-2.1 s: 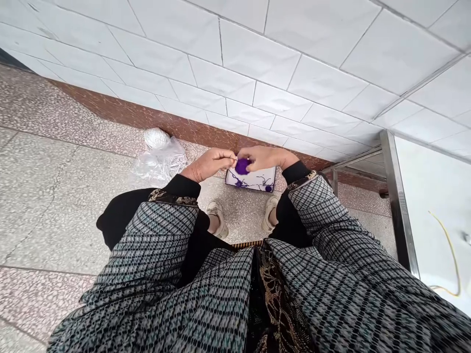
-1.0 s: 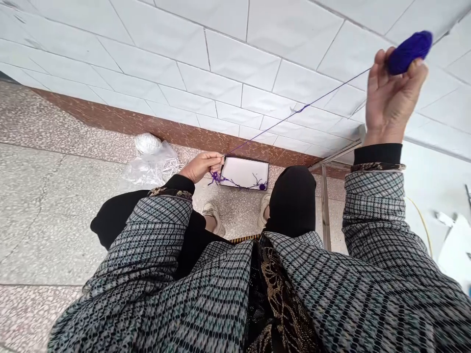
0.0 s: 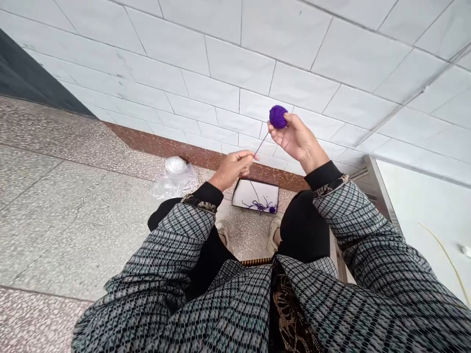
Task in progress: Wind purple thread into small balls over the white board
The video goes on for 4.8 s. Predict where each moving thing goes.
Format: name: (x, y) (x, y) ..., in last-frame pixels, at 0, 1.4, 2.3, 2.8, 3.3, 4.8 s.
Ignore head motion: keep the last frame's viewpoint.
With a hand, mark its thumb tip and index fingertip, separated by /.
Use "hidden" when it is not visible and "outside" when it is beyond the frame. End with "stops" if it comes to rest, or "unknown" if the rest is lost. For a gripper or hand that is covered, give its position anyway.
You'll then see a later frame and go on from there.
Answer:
larger purple yarn ball: (278, 117) (277, 138) (259, 158) (250, 163) (254, 178) (335, 75)
loose tangled purple thread: (257, 203) (248, 199) (250, 201) (249, 198) (254, 195) (285, 181)
left hand: (257, 155)/(257, 161) (245, 180)/(241, 185) (245, 181)/(244, 186) (246, 182)/(240, 187) (249, 182)/(245, 188) (259, 156)/(264, 153)
right hand: (273, 110)/(274, 116) (275, 134)/(278, 137) (257, 165)/(256, 157) (250, 170)/(249, 163) (254, 181)/(251, 175) (323, 68)/(316, 86)

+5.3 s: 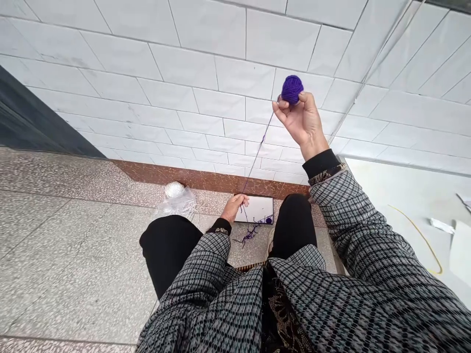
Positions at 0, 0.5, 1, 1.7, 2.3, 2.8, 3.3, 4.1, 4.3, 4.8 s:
larger purple yarn ball: (292, 89) (241, 129) (242, 160) (240, 167) (267, 141) (233, 175) (237, 184) (244, 198) (242, 185) (246, 182)
loose tangled purple thread: (247, 221) (241, 220) (235, 211) (233, 209) (234, 215) (234, 216) (228, 214) (229, 213) (230, 214) (235, 213)
left hand: (252, 192)/(256, 193) (226, 170)/(229, 164) (236, 166)/(236, 172) (229, 179)/(227, 183) (221, 191)/(221, 193) (229, 195)/(230, 186) (234, 189)/(233, 196) (232, 189)/(231, 194) (233, 185)/(230, 193) (239, 190)/(240, 195)
right hand: (288, 77)/(284, 93) (235, 130)/(241, 131) (242, 160)/(244, 160) (241, 170)/(237, 166) (268, 140)/(268, 142) (235, 175)/(233, 169) unknown

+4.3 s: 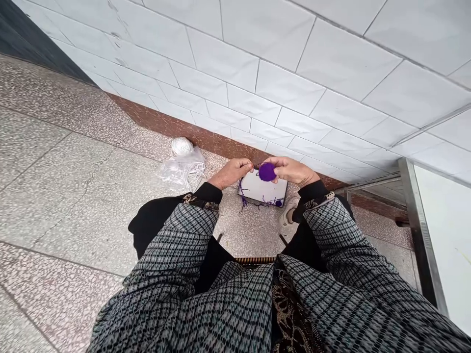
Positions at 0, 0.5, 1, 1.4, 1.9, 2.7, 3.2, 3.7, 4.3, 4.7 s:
larger purple yarn ball: (267, 172) (268, 164) (288, 144) (279, 169) (280, 190) (283, 193) (289, 196) (295, 191) (306, 165) (313, 128)
loose tangled purple thread: (244, 200) (251, 200) (257, 189) (263, 194) (260, 184) (265, 198) (255, 195) (260, 202) (264, 199) (272, 195)
left hand: (253, 165)/(248, 174) (260, 174)/(259, 180) (271, 167)/(269, 173) (272, 175)/(270, 180) (258, 162)/(262, 164) (274, 164)/(280, 169) (265, 172)/(263, 176) (274, 180)/(272, 180) (285, 178)/(270, 186) (287, 169)/(283, 173)
right hand: (270, 175)/(262, 170) (267, 167)/(266, 160) (285, 147)/(286, 145) (279, 173)/(277, 166) (283, 196)/(275, 192) (289, 195)/(274, 191) (295, 198)/(280, 193) (300, 186)/(290, 189) (309, 163)/(300, 163) (305, 126)/(306, 129)

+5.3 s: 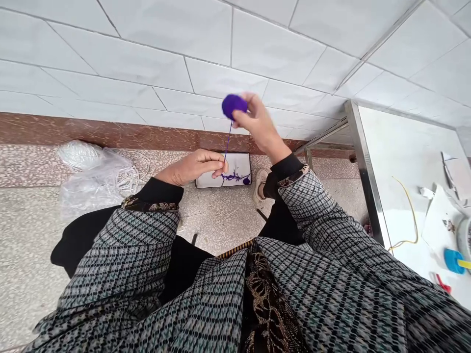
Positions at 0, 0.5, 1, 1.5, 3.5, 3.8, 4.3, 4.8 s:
larger purple yarn ball: (234, 107) (242, 101) (249, 132) (229, 136) hidden hidden outside outside
loose tangled purple thread: (227, 176) (223, 171) (222, 174) (223, 176) (222, 222) (253, 195) (220, 200) (185, 181)
left hand: (225, 166)/(220, 174) (221, 159)/(211, 167) (217, 152)/(222, 148) (221, 157)/(218, 166) (218, 164)/(220, 168) (260, 153)/(275, 156) (197, 168)/(193, 176) (125, 165)/(126, 179)
right hand: (229, 118)/(231, 109) (244, 104)/(242, 104) (252, 124)/(237, 126) (225, 140)/(226, 130) unknown

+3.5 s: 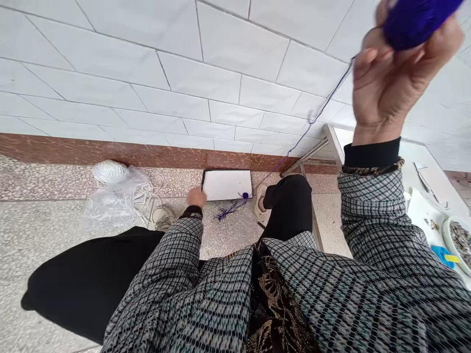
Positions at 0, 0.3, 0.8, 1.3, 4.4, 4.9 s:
larger purple yarn ball: (419, 18) (334, 32) (421, 45) (422, 88) (243, 123) (285, 103)
loose tangled purple thread: (230, 209) (253, 192) (226, 202) (196, 189) (233, 174) (210, 202)
left hand: (225, 175)/(226, 179) (259, 158)/(270, 162) (210, 174)/(205, 182) (153, 174)/(151, 186) (235, 158)/(248, 157) (207, 181)/(205, 189)
right hand: outside/(413, 5) (367, 18)/(331, 44) (432, 44)/(411, 51) (441, 98)/(440, 98) (248, 112)/(234, 117) (287, 96)/(277, 102)

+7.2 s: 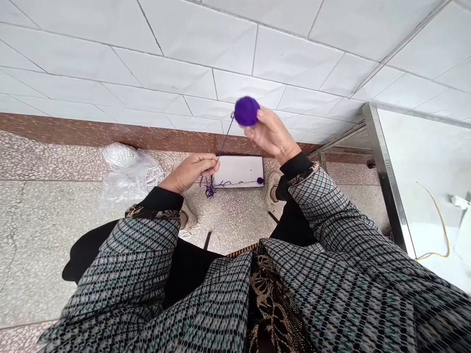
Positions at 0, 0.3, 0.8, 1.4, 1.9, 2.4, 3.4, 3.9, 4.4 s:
larger purple yarn ball: (247, 111) (239, 163) (272, 89) (242, 177) (227, 172) (237, 160) (307, 96) (374, 77) (318, 155)
loose tangled purple thread: (210, 186) (218, 189) (213, 183) (224, 186) (223, 182) (221, 178) (218, 173) (174, 148) hidden
left hand: (219, 165)/(214, 173) (220, 168)/(212, 177) (219, 161)/(215, 167) (194, 149)/(186, 164) (208, 161)/(207, 169) (214, 162)/(209, 169) (216, 153)/(220, 155) (173, 139)/(164, 137) unknown
right hand: (249, 110)/(238, 109) (240, 168)/(232, 162) (276, 89)/(264, 92) (245, 182)/(236, 172) (226, 166)/(219, 155) (238, 168)/(226, 153) (310, 110)/(287, 84) (379, 88)/(365, 106) (328, 146)/(305, 148)

